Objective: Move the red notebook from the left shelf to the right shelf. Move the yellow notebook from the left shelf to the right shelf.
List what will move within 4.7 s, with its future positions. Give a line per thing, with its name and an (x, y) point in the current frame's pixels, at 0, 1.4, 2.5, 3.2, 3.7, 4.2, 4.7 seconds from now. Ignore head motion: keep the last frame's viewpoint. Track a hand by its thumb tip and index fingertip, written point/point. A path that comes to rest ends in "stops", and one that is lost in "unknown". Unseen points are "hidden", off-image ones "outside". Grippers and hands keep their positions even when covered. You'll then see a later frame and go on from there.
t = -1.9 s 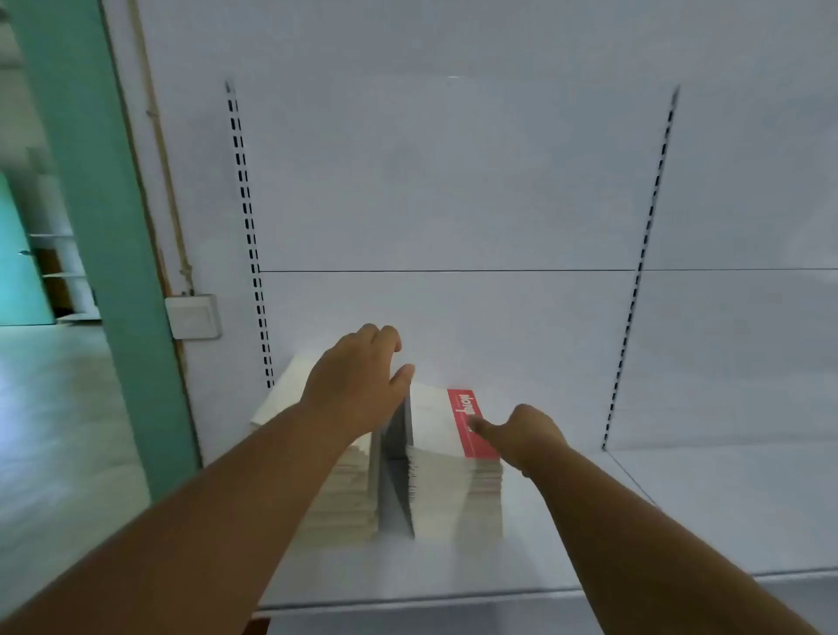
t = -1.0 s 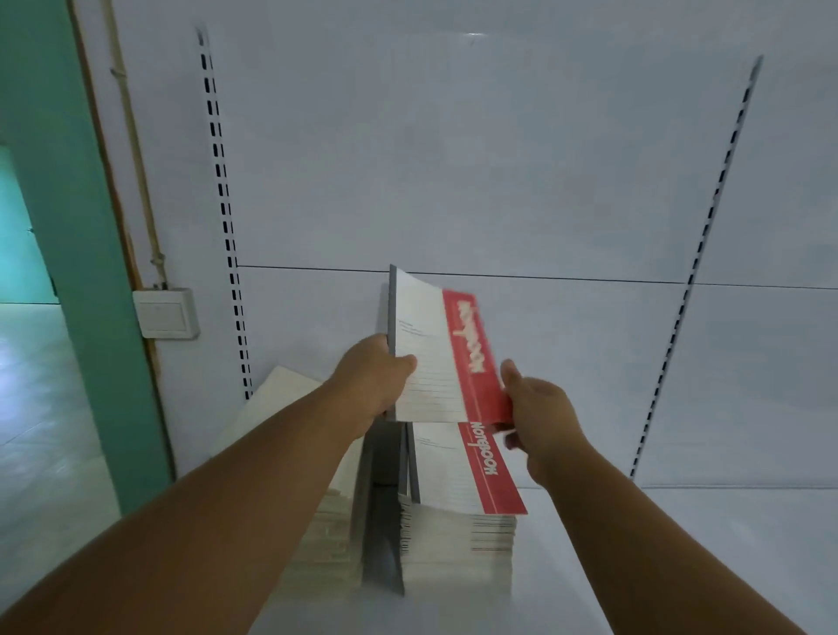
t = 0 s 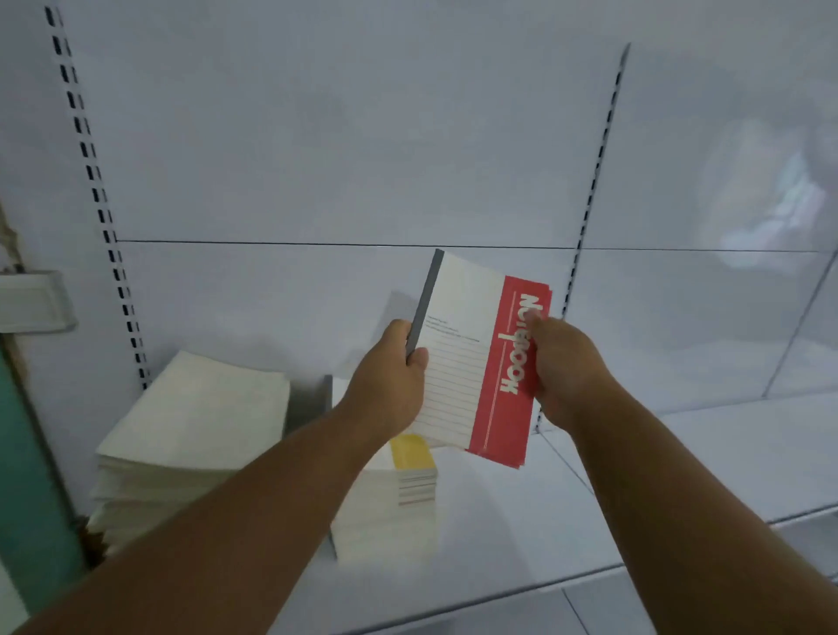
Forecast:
red-striped white notebooks: (478, 357) outside outside stops
left hand: (421, 339)/(421, 336) outside outside outside outside outside outside
right hand: (527, 308)/(508, 332) outside outside outside outside outside (746, 468)/(715, 466)

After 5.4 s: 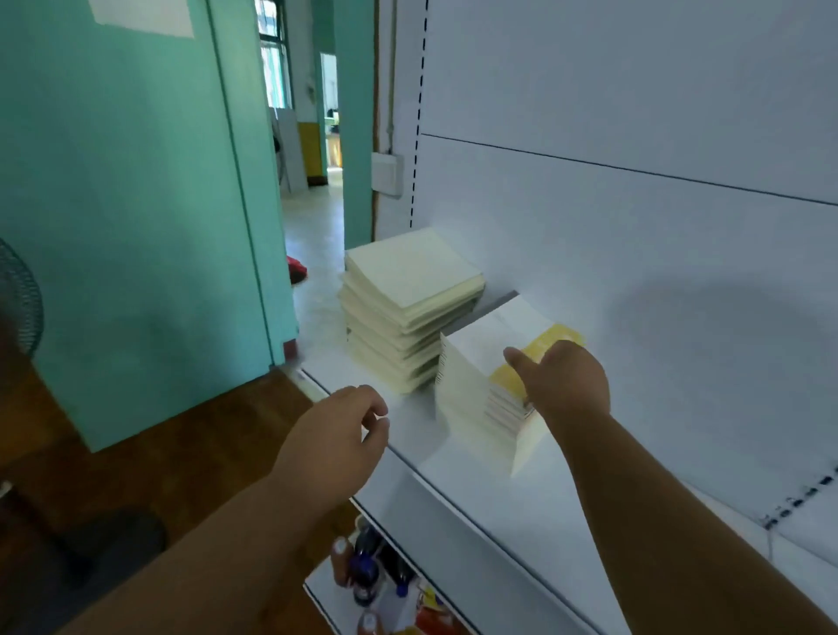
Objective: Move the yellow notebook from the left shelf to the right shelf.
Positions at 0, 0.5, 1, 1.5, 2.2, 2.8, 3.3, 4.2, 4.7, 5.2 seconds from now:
yellow-striped white notebooks: (511, 340) (511, 308) (438, 314) (459, 316) outside hidden hidden hidden hidden hidden
left hand: (387, 411)/(387, 407) (401, 332)/(413, 351) (374, 341)/(389, 335) (391, 353)/(409, 353) outside unknown
right hand: (510, 346)/(541, 374) (538, 351)/(527, 368) (512, 353)/(538, 399) (509, 351)/(488, 356) unknown

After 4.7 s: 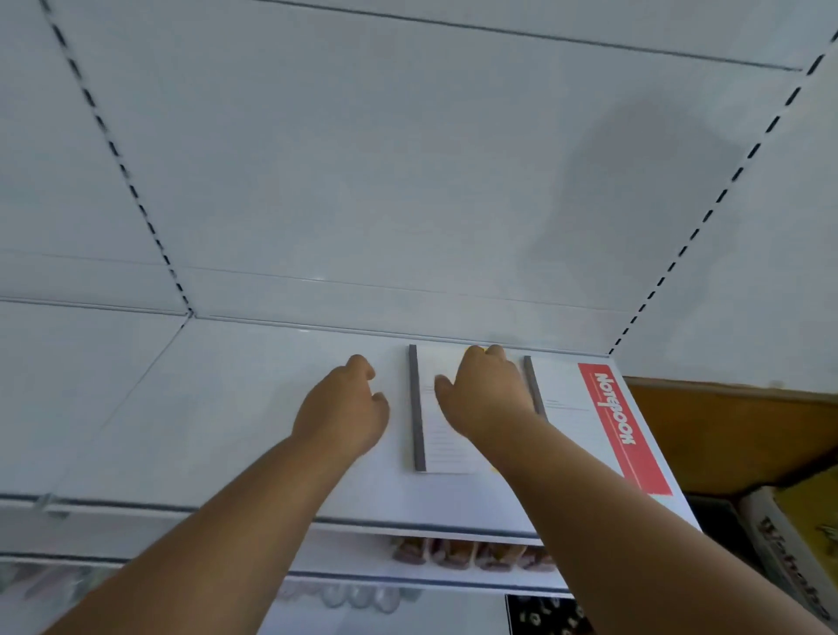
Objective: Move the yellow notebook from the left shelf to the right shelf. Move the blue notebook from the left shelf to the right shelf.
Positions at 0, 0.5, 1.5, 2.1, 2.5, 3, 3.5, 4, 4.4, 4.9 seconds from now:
blue-striped white notebooks: outside outside outside outside outside outside outside outside outside (14, 463)
left hand: (375, 385)/(368, 365) outside outside outside outside outside outside outside outside outside
right hand: (446, 372)/(470, 367) outside outside outside outside outside outside outside outside (12, 461)/outside

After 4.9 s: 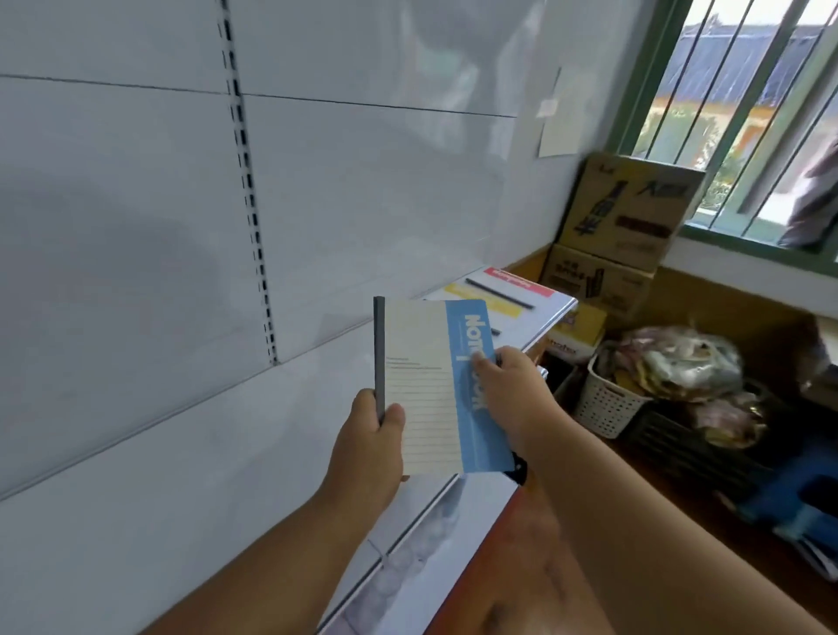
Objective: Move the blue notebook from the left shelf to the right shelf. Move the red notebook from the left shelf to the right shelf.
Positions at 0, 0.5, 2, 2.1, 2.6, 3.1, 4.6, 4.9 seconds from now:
blue-striped white notebooks: (441, 386) (422, 339) hidden hidden hidden hidden (433, 331) (433, 331)
left hand: (392, 401)/(397, 412) (408, 352)/(399, 354) unknown
right hand: (477, 350)/(481, 371) (447, 322)/(450, 329) unknown

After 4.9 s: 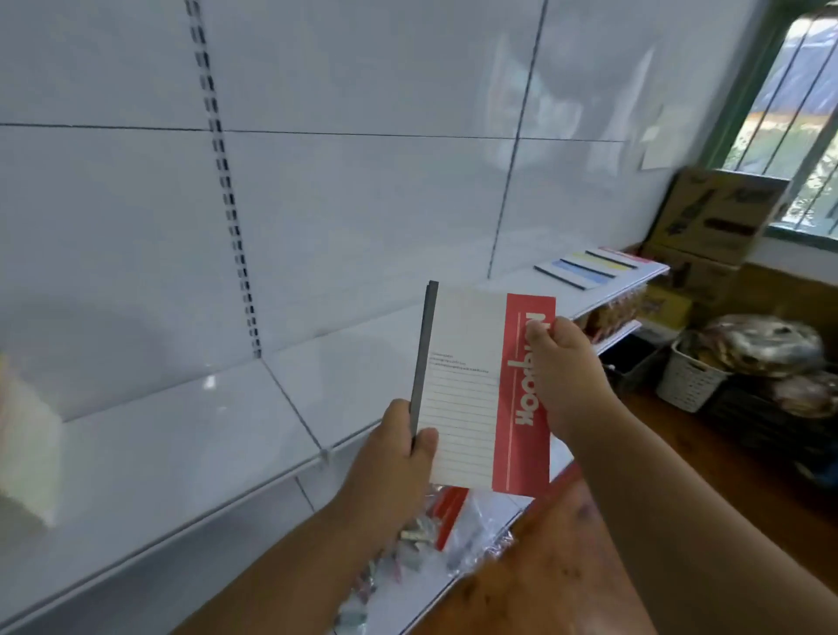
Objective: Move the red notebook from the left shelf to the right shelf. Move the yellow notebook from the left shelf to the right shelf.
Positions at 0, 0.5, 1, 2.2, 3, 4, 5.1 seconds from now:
red-striped white notebooks: (484, 388) (668, 322) (781, 285) (622, 254) stops
left hand: (428, 418)/(429, 414) (627, 337)/(621, 332) (741, 294)/(739, 295) (625, 255)/(623, 255) (645, 263)/(639, 267) (498, 560)/(502, 561) outside
right hand: (534, 318)/(518, 334) (708, 285)/(692, 295) (822, 261)/(806, 267) (619, 249)/(616, 252) (616, 241)/(606, 240) (365, 375)/(356, 388) outside/(19, 398)

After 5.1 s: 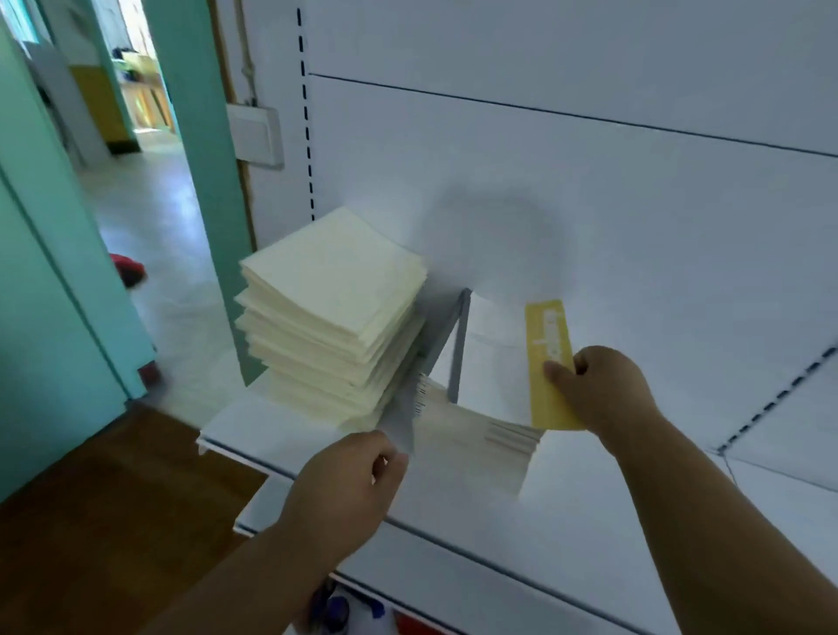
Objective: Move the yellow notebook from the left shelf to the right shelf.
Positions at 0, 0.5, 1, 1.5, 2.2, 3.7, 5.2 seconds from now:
yellow-striped white notebooks: (513, 363) (435, 410) (483, 394) outside hidden outside hidden
left hand: (402, 453)/(393, 468) (391, 441)/(404, 422) (431, 444)/(446, 444) outside unknown
right hand: (547, 360)/(575, 390) (514, 374)/(556, 421) (581, 402)/(569, 435) outside unknown

